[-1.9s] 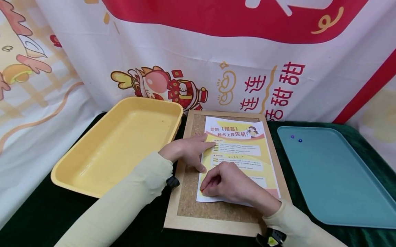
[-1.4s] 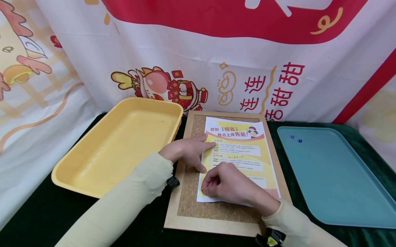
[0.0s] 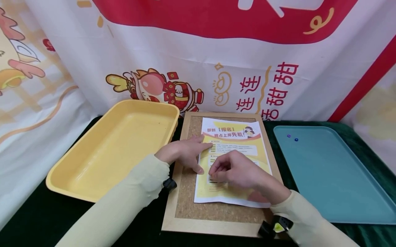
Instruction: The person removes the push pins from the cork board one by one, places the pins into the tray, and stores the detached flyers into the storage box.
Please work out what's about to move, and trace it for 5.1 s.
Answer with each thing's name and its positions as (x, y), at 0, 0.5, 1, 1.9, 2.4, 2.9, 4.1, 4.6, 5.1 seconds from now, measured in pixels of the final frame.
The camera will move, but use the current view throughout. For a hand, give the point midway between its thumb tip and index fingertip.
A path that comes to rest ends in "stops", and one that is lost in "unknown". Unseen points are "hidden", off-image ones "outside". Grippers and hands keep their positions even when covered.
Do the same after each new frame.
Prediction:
red push pin: hidden hidden hidden (235, 149) (242, 144) (249, 141) hidden hidden hidden
right hand: (209, 176) (218, 165) (223, 159) (231, 149) (238, 145) (245, 142) (265, 132) (273, 131) (284, 129)

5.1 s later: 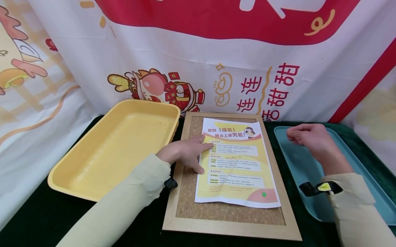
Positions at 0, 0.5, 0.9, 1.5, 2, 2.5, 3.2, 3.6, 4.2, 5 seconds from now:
right hand: (284, 130) (290, 133) (291, 137) (289, 142) (289, 143) (290, 143) (290, 142) (291, 141) (290, 140) (282, 145)

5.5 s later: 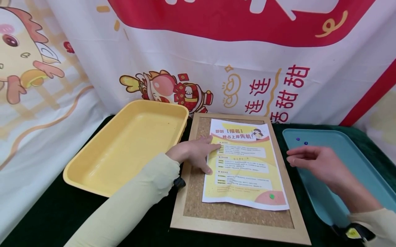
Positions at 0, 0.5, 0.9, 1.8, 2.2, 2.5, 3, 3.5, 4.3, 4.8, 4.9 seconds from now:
right hand: (283, 154) (275, 163) (271, 171) (267, 193) (268, 196) (268, 196) (268, 196) (269, 192) (275, 173) (283, 155) (285, 152)

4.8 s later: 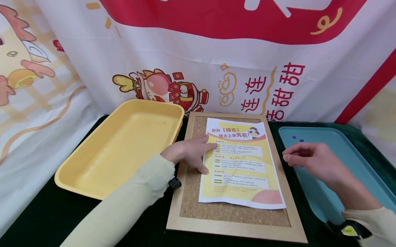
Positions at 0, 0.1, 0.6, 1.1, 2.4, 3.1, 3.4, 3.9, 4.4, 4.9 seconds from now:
green push pin: hidden hidden hidden (303, 144) (309, 145) (311, 145) (308, 147) (305, 147) stops
right hand: (279, 154) (282, 151) (293, 144) (300, 140) (306, 142) (311, 143) (308, 145) (305, 145) stops

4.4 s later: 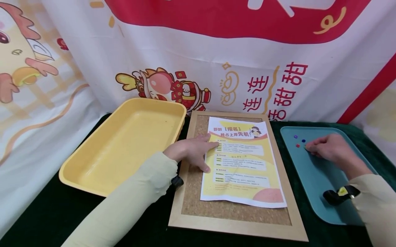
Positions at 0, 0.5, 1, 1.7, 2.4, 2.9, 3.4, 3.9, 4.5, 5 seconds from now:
yellow and white printed flyer: (241, 158) (241, 158) (241, 158) (241, 158) (241, 158) (241, 157) (242, 156) (242, 152) (240, 144) (224, 134)
right hand: (306, 146) (306, 146) (295, 131) (267, 131) (263, 130) (265, 132) (267, 131) (268, 130) (264, 121) (252, 112)

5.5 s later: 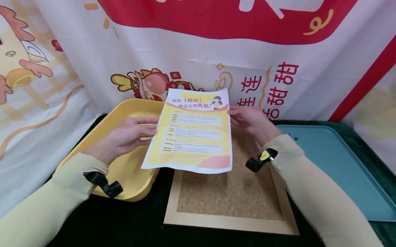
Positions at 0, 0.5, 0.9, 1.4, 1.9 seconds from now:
yellow and white printed flyer: (194, 128) (166, 128) (151, 131) (138, 137) (136, 144)
left hand: (157, 125) (133, 124) (115, 125) (109, 129) (109, 133)
right hand: (225, 109) (202, 112) (187, 112) (175, 116) (171, 118)

